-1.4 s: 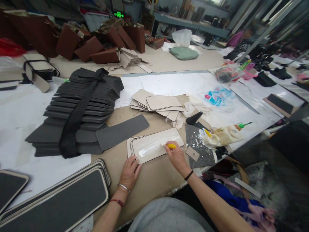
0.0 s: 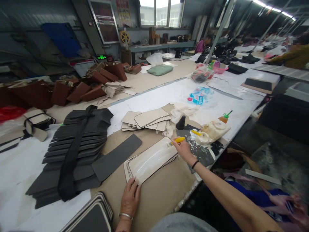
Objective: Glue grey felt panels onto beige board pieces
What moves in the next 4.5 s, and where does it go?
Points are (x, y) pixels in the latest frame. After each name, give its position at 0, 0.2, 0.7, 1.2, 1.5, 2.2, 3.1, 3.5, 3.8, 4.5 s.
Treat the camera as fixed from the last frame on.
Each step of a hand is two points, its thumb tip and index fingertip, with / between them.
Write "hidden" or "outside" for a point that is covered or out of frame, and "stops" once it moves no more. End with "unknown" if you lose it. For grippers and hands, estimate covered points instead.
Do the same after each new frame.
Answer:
yellow-handled glue brush: (178, 140) (179, 137) (166, 138) (146, 151) (156, 137) (137, 136) (174, 144) (175, 144) (174, 142) (176, 141)
grey felt panel: (117, 158) (117, 158) (117, 158) (117, 158) (117, 158) (117, 153) (153, 159) stops
left hand: (138, 186)/(139, 181) (139, 186)/(139, 181) (139, 185)/(139, 181) (138, 185)/(139, 180) (137, 184)/(138, 181) (99, 172)/(98, 176) (135, 173)/(135, 179) (137, 172)/(135, 179) (137, 172)/(135, 179) (136, 172)/(132, 175)
right hand: (174, 141)/(174, 142) (174, 138)/(173, 139) (163, 138)/(163, 139) (143, 151)/(143, 152) (151, 140)/(151, 140) (136, 138)/(138, 137) (172, 147)/(175, 148) (172, 147)/(175, 148) (172, 147)/(176, 147) (173, 146)/(175, 144)

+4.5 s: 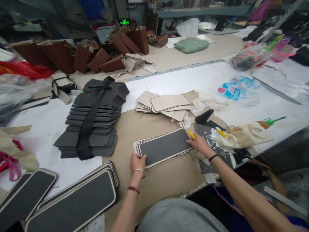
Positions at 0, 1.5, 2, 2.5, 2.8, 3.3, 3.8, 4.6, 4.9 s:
yellow-handled glue brush: (192, 136) (195, 117) (133, 120) (248, 92) (201, 157) (196, 164) stops
grey felt panel: (165, 147) (162, 131) (134, 142) (158, 132) (161, 173) (162, 178) (165, 177) stops
beige board piece: (165, 148) (163, 133) (135, 145) (160, 139) (162, 175) (163, 180) (165, 179) stops
left hand: (144, 155)/(140, 157) (139, 148)/(134, 150) (161, 161)/(158, 152) unknown
right hand: (188, 140)/(191, 139) (184, 129)/(185, 127) (142, 131)/(140, 128) (197, 139)/(209, 135) (191, 163)/(194, 163) (190, 169)/(194, 172) stops

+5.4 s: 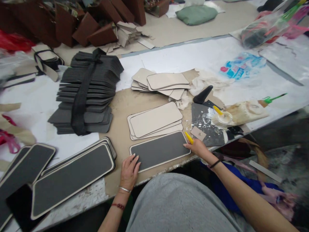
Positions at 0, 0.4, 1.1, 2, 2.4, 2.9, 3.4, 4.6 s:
yellow-handled glue brush: (190, 139) (191, 139) (191, 139) (182, 112) (187, 101) (144, 115) (181, 100) (164, 120)
left hand: (139, 163)/(139, 157) (138, 164)/(139, 157) (138, 164)/(139, 157) (139, 138)/(134, 131) (139, 136)/(138, 132) (139, 136)/(140, 133) stops
right hand: (185, 145)/(189, 147) (185, 145)/(190, 147) (185, 145)/(189, 147) (183, 114)/(182, 115) (180, 101)/(180, 108) (140, 114)/(141, 116) (177, 102)/(177, 103) (161, 119)/(160, 119)

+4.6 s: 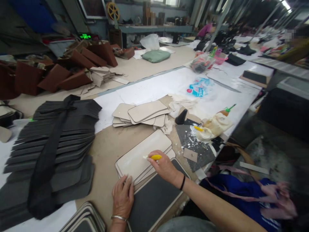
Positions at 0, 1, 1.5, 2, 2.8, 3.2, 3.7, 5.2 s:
yellow-handled glue brush: (154, 157) (200, 130) (185, 144) (147, 154) (174, 136) (159, 161) (169, 148) (143, 143)
right hand: (151, 158)/(150, 158) (202, 140)/(202, 139) (182, 144)/(182, 145) (143, 154)/(143, 155) (170, 137)/(170, 137) (155, 162)/(155, 162) (164, 150)/(164, 151) (139, 144)/(139, 144)

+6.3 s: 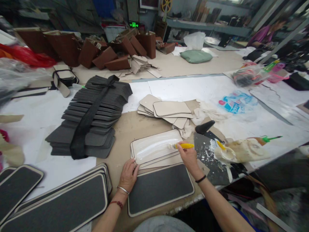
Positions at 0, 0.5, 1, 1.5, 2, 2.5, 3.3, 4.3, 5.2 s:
yellow-handled glue brush: (183, 146) (189, 137) (142, 123) (99, 128) (104, 120) (148, 126) (147, 126) (141, 125) (138, 124)
small stack of grey felt panels: hidden hidden hidden (92, 139) (83, 125) (129, 130) (130, 129) (127, 129) (129, 131)
left hand: (137, 167)/(137, 165) (137, 166)/(138, 165) (108, 149)/(109, 151) (88, 147)/(88, 140) (80, 136)/(70, 132) (88, 141)/(83, 135) (121, 142)/(119, 129) (121, 132)/(119, 126) (115, 130)/(116, 128)
right hand: (178, 145)/(177, 145) (186, 135)/(186, 137) (138, 126)/(140, 129) (102, 133)/(100, 123) (106, 118)/(108, 119) (152, 125)/(147, 122) (147, 125)/(147, 126) (143, 123)/(143, 123) (139, 126)/(140, 123)

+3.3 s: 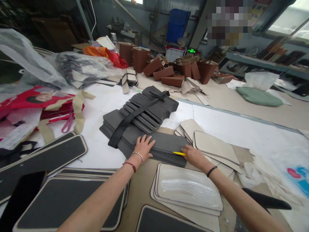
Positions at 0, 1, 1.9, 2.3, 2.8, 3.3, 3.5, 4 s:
yellow-handled glue brush: (182, 154) (177, 150) (176, 148) (174, 147) (208, 153) (251, 201) (227, 227) outside
grey felt panel: (166, 142) (163, 140) (163, 140) (165, 136) (191, 141) (223, 177) (203, 219) outside
left hand: (151, 156)/(154, 142) (155, 147)/(154, 139) (152, 142)/(152, 140) (147, 142)/(151, 137) (153, 158)/(157, 144) (162, 158)/(162, 141) (174, 187)/(170, 158) (168, 221)/(166, 214)
right hand: (184, 154)/(182, 153) (180, 149)/(179, 149) (176, 151)/(177, 148) (179, 145)/(177, 144) (213, 156)/(209, 153) (251, 203)/(241, 190) outside/(222, 222) outside

